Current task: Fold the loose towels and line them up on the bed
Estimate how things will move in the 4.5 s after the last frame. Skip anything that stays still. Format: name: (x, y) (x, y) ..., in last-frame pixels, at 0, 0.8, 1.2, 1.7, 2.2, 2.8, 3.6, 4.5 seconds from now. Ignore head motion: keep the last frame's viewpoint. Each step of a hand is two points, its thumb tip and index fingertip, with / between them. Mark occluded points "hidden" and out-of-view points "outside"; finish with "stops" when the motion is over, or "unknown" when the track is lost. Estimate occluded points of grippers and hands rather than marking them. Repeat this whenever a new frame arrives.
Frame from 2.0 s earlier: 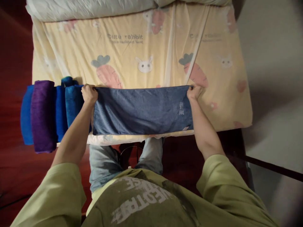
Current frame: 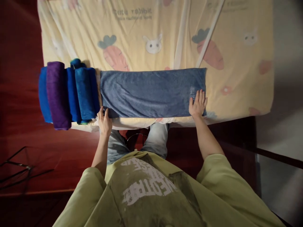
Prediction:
left hand: (108, 115)/(109, 106) (116, 101)/(111, 92) (116, 92)/(109, 85) (119, 88)/(111, 79) (116, 105)/(111, 96) (123, 147)/(126, 144) (137, 115)/(141, 115) (155, 72)/(154, 71)
right hand: (193, 99)/(198, 91) (193, 98)/(198, 90) (192, 99)/(198, 90) (192, 99)/(198, 90) (191, 97)/(197, 90) (158, 124)/(156, 121) (154, 116)/(154, 115) (153, 115)/(152, 115)

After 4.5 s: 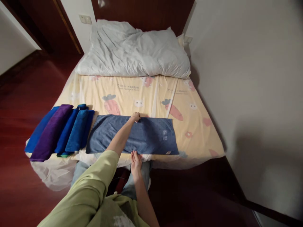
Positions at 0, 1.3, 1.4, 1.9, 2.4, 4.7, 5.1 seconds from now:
gray-blue towel with white lettering: (134, 134) (135, 135) (134, 136) (135, 133) (119, 130) (115, 140) (116, 142)
left hand: (140, 119)/(140, 118) (138, 115)/(139, 115) (137, 115)/(139, 115) (136, 105)/(136, 106) (74, 84)/(77, 82) unknown
right hand: (135, 152)/(135, 152) (135, 154)/(133, 154) (135, 155)/(133, 155) (143, 155)/(141, 155) (180, 136)/(176, 140) (135, 157)/(137, 162) (135, 160)/(138, 163)

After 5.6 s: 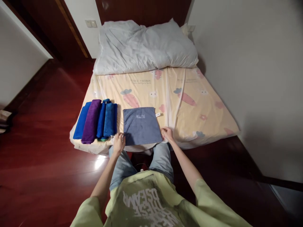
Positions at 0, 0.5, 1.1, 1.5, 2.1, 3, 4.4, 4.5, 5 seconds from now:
left hand: (126, 136)/(126, 134) (131, 128)/(131, 123) (131, 127)/(132, 123) (128, 109)/(128, 109) (126, 103)/(126, 104) (134, 122)/(132, 116) (122, 139)/(125, 135) (122, 138)/(124, 135) (122, 135)/(124, 135)
right hand: (161, 129)/(161, 130) (153, 109)/(150, 109) (151, 106)/(151, 107) (150, 107)/(151, 108) (150, 102)/(150, 103) (150, 118)/(150, 111) (161, 136)/(157, 133) (160, 135)/(157, 132) (159, 130)/(160, 133)

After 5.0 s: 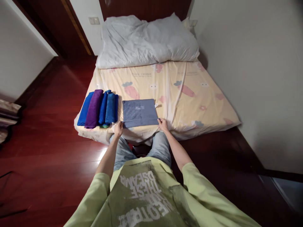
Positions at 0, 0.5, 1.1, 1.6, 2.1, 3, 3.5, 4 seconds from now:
left hand: (122, 123)/(123, 123) (123, 123)/(123, 125) (123, 123)/(123, 122) (125, 126)/(128, 125) (127, 129)/(129, 123) (123, 126)/(124, 124) unknown
right hand: (157, 119)/(158, 121) (157, 117)/(160, 122) (157, 118)/(158, 120) (157, 122)/(153, 121) (156, 125)/(154, 119) (158, 124)/(157, 123) (156, 119)/(161, 124) (156, 121)/(159, 123)

